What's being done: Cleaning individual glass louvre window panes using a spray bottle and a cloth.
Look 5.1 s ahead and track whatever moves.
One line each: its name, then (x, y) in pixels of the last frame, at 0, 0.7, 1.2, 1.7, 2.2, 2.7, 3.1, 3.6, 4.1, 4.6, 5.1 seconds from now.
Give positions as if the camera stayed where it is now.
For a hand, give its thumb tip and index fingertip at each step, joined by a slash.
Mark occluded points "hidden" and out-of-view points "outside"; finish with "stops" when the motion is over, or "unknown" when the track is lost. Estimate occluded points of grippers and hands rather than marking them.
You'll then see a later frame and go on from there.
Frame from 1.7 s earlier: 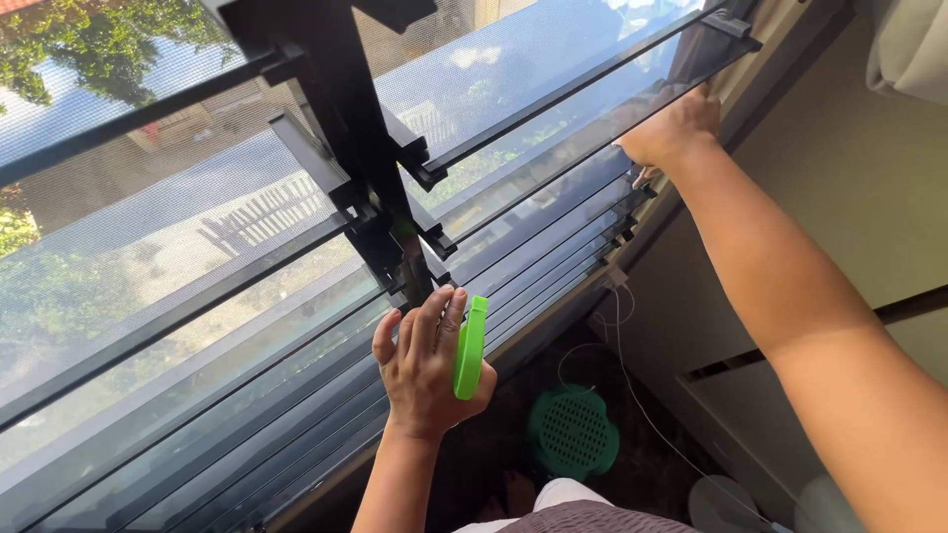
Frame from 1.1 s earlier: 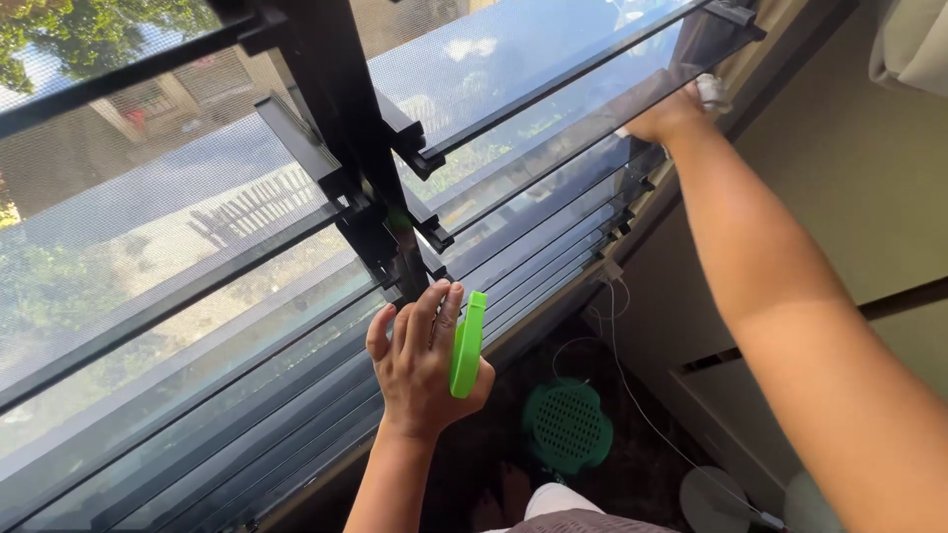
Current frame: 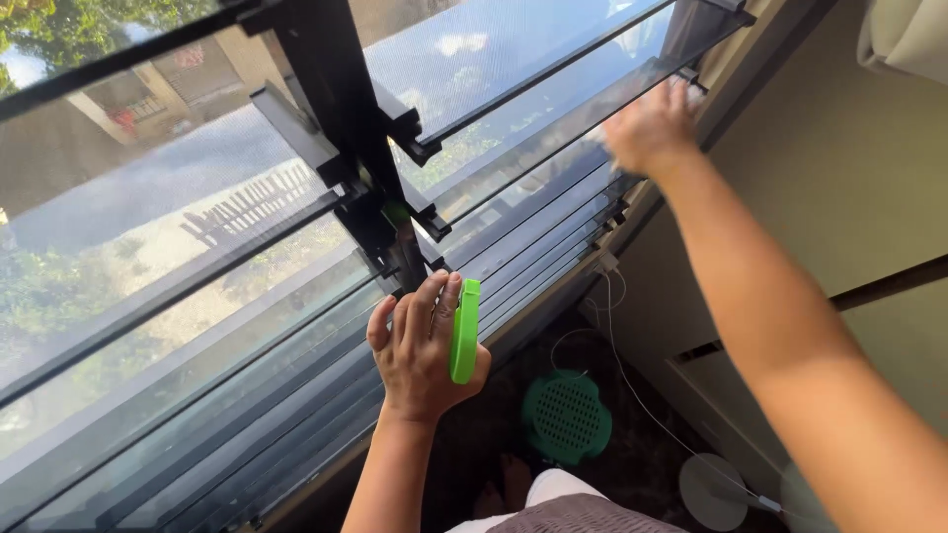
white cleaning cloth: (684, 98) (627, 136) (658, 108) (523, 179) (460, 264) (498, 204) (590, 150) (534, 175) (498, 196) (681, 104) (636, 122)
left hand: (468, 337)/(454, 276) (464, 334)/(449, 273) (460, 338)/(445, 277) (469, 352)/(451, 290) (464, 351)/(453, 318) (467, 348)/(448, 326) (468, 349)/(449, 330) (465, 351)/(448, 327) (466, 354)/(452, 309) (464, 349)/(450, 319) (467, 340)/(451, 325)
right hand: (610, 130)/(628, 121) (627, 101)/(648, 88) (577, 151)/(590, 151) (458, 245)/(441, 230) (441, 265)/(413, 248) (437, 258)/(406, 218) (518, 202)/(536, 215) (481, 244)/(493, 243) (457, 259)/(468, 265) (586, 122)/(588, 98) (552, 170)/(558, 172)

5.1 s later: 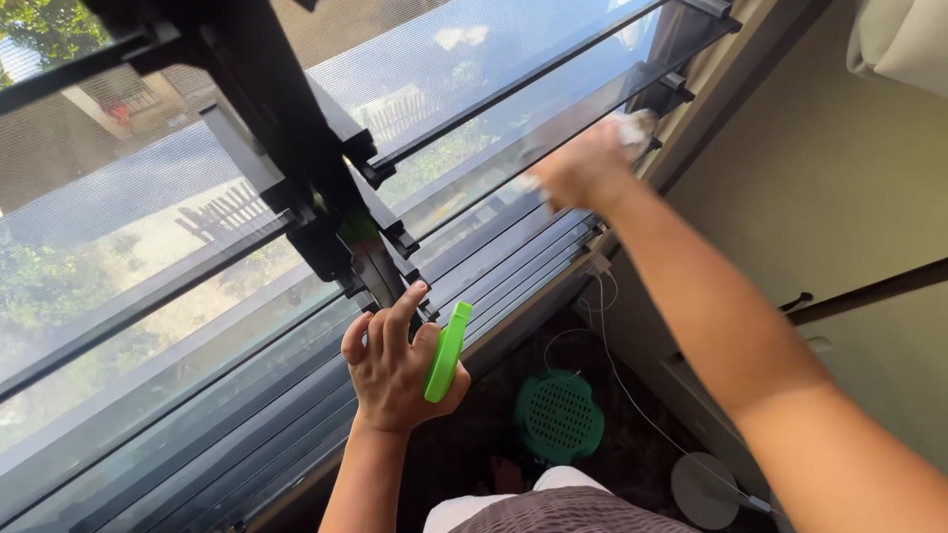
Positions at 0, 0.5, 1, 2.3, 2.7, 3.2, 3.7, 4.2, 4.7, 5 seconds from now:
white cleaning cloth: (625, 133) (625, 173) (681, 87) (602, 141) (690, 99) (534, 179) (644, 119) (590, 141) (515, 195) (498, 206)
right hand: (541, 181)/(548, 182) (601, 114)/(645, 84) (589, 125)/(579, 107) (535, 174)/(559, 162) (612, 109)/(618, 97) (489, 223)/(487, 214) (541, 159)/(542, 118) (523, 188)/(518, 190) (452, 240)/(471, 246) (431, 251)/(445, 254)

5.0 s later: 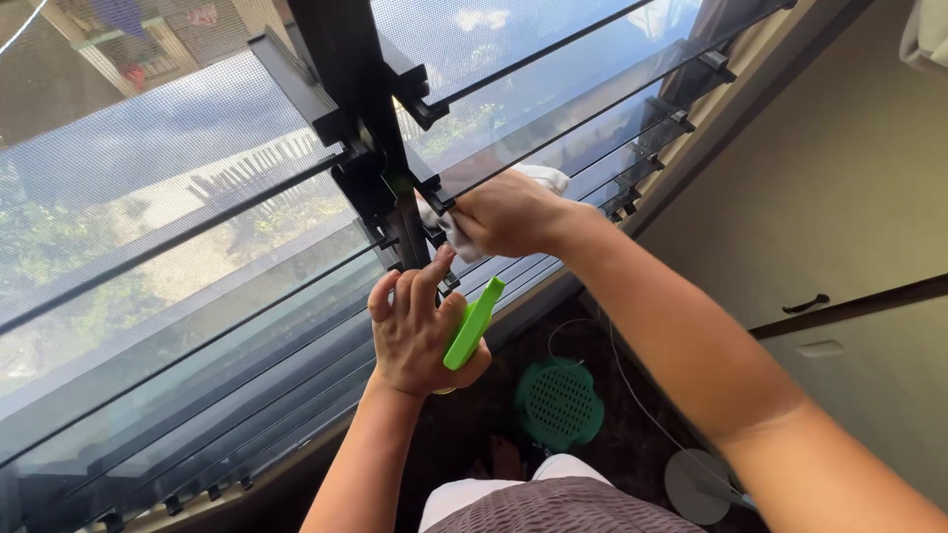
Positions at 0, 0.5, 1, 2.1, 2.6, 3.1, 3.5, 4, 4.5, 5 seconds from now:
white cleaning cloth: (530, 182) (524, 184) (631, 132) (526, 205) (549, 189) (664, 164) (579, 196) (515, 256) (498, 255) (559, 196)
right hand: (460, 223)/(472, 228) (463, 230)/(473, 234) (577, 166)/(576, 166) (515, 230)/(505, 206) (540, 197)/(531, 176) (691, 148)/(683, 127) (587, 155)/(561, 142) (538, 198)/(512, 187) (520, 213)/(483, 198) (513, 173)/(490, 157)

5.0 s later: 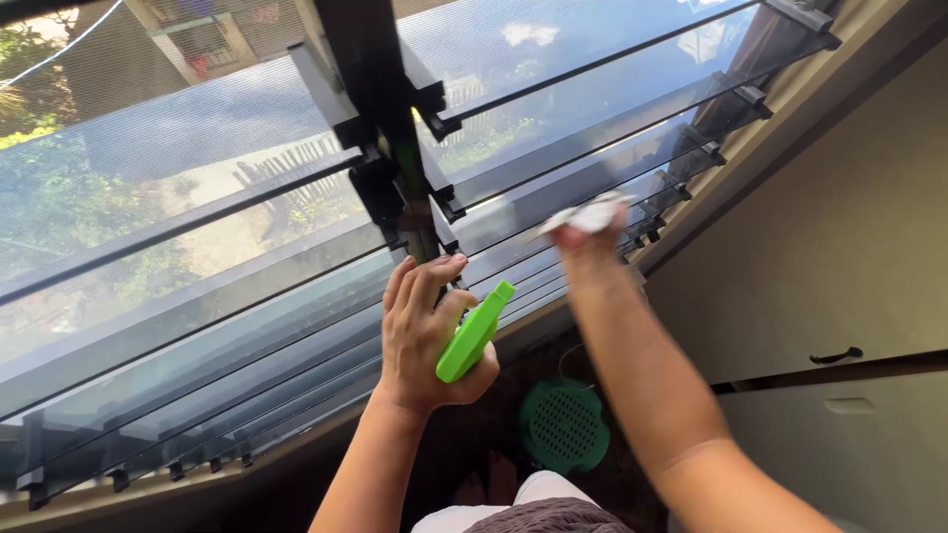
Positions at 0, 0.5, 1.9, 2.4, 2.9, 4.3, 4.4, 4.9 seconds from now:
spray bottle with green trigger head: (472, 336) (485, 329) (484, 322) (486, 324) stops
white cleaning cloth: (588, 216) (524, 253) (745, 153) (742, 145) (704, 134) (693, 135) (649, 157) (674, 155)
left hand: (481, 340)/(475, 305) (492, 337)/(476, 301) (494, 325)/(475, 309) (491, 327)/(475, 310) (495, 340)/(481, 315) (492, 331)/(477, 309) stops
right hand: (544, 189)/(522, 171) (566, 204)/(551, 194) (751, 129)/(750, 111) (768, 128)/(755, 114) (725, 107)/(718, 107) (711, 123)/(715, 124) (665, 140)/(675, 135) (683, 127)/(687, 122)

